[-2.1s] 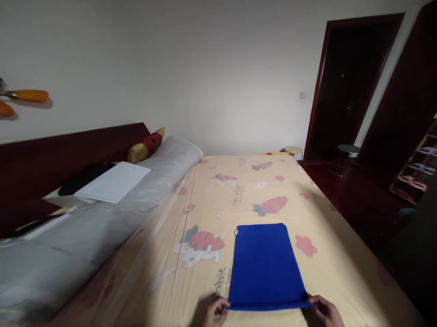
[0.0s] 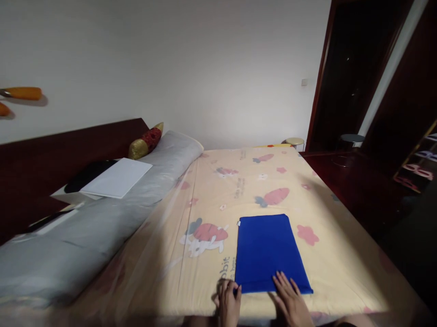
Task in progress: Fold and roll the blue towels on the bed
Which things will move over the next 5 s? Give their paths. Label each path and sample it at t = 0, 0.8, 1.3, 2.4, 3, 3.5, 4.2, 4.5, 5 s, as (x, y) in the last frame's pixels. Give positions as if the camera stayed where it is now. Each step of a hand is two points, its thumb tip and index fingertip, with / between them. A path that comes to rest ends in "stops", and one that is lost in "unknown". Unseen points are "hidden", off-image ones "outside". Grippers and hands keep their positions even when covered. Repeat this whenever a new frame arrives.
left hand: (236, 288)/(239, 291) (264, 304)/(269, 284) (245, 294)/(250, 288) (234, 297)/(240, 288) (233, 294)/(240, 288) (231, 306)/(237, 298) (254, 306)/(265, 297) (257, 298)/(262, 292) (254, 288)/(253, 285)
right hand: (277, 301)/(273, 279) (295, 299)/(290, 279) (303, 301)/(293, 287) (311, 294)/(305, 285) (308, 290)/(305, 283) (313, 298)/(310, 297) (288, 300)/(280, 291) (287, 295)/(286, 290) (290, 286)/(293, 287)

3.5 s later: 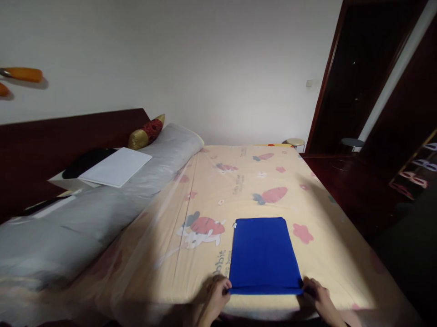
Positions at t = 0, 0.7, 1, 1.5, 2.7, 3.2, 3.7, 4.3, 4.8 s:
left hand: (225, 296)/(231, 290) (248, 298)/(258, 289) (251, 290)/(255, 284) (248, 281)/(247, 278) (238, 282)/(238, 279) (237, 278)/(237, 276) (259, 294)/(267, 279) (243, 283)/(246, 266) (240, 276)/(241, 261)
right hand: (304, 293)/(302, 292) (281, 294)/(273, 285) (279, 289)/(279, 284) (283, 281)/(286, 281) (291, 281)/(290, 275) (292, 283)/(288, 277) (286, 285)/(276, 277) (282, 284)/(283, 268) (290, 280)/(284, 268)

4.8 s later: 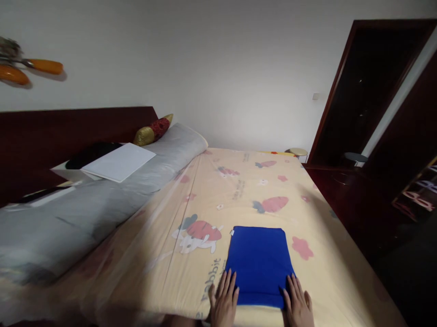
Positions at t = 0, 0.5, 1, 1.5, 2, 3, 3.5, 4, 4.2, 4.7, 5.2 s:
left hand: (235, 289)/(237, 272) (228, 310)/(236, 294) (228, 288)/(235, 279) (234, 288)/(243, 275) (243, 285)/(247, 269) (228, 284)/(237, 269) (227, 291)/(236, 278) (221, 294)/(231, 289) (222, 294)/(231, 284) (252, 296)/(258, 280) (250, 290)/(257, 274)
right hand: (288, 299)/(281, 284) (293, 320)/(286, 300) (288, 292)/(285, 284) (279, 291)/(274, 280) (273, 287)/(268, 276) (291, 281)/(286, 269) (283, 291)/(279, 280) (295, 306)/(286, 297) (294, 305)/(286, 296) (259, 298)/(254, 284) (265, 294)/(262, 276)

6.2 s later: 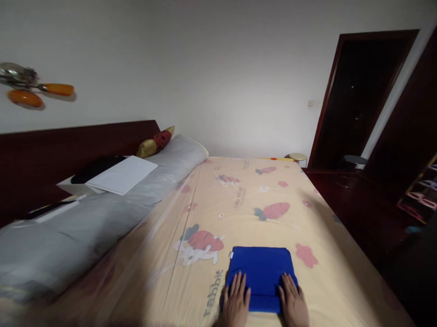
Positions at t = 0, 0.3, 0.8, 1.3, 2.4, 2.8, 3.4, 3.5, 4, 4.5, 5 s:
blue towel: (262, 277) (261, 279) (262, 279) (262, 274) (261, 274) (261, 276) (262, 282) (262, 284) (263, 286) (261, 282) (261, 278)
left hand: (248, 292)/(247, 275) (242, 291)/(240, 274) (232, 313)/(239, 296) (236, 300)/(242, 287) (242, 295)/(246, 279) (223, 311)/(232, 289) (224, 308)/(234, 293) (228, 312)/(235, 289) (244, 294)/(247, 280) (233, 267)/(237, 261) (230, 260)/(234, 257)
right hand: (278, 293)/(275, 279) (286, 294)/(284, 279) (288, 311)/(281, 296) (283, 298)/(279, 292) (284, 297)/(281, 282) (296, 308)/(292, 289) (301, 309)/(294, 297) (300, 304)/(294, 293) (295, 279)/(293, 269) (292, 266)/(290, 267) (288, 260)/(290, 263)

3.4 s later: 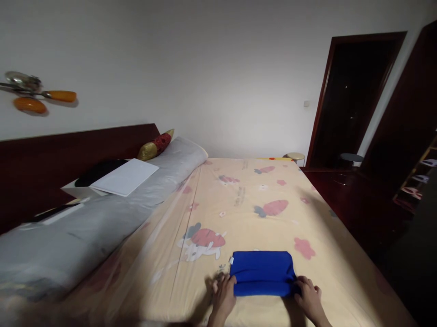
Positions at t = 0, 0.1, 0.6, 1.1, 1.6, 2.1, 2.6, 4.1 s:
left hand: (228, 298)/(236, 284) (231, 302)/(237, 281) (246, 284)/(248, 272) (234, 261)/(239, 255) (232, 255)/(235, 252) (254, 269)/(255, 250) (237, 266)/(242, 253) unknown
right hand: (299, 297)/(293, 286) (299, 292)/(293, 283) (294, 270)/(292, 261) (290, 259)/(289, 259) (287, 252)/(288, 255) (273, 266)/(272, 253) (288, 265)/(285, 254) (279, 306)/(274, 291)

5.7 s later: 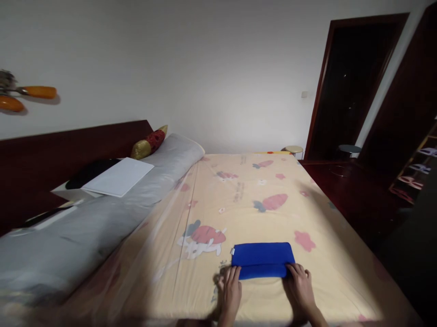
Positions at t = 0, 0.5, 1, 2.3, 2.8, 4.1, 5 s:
left hand: (235, 282)/(241, 267) (252, 278)/(256, 265) (241, 269)/(242, 258) (251, 263)/(252, 252) (245, 286)/(246, 266) (233, 286)/(238, 266) (235, 258)/(241, 252)
right hand: (293, 278)/(285, 265) (276, 276)/(267, 266) (280, 265)/(280, 256) (276, 262)/(275, 250) (277, 280)/(278, 263) (288, 283)/(288, 266) (286, 260)/(280, 251)

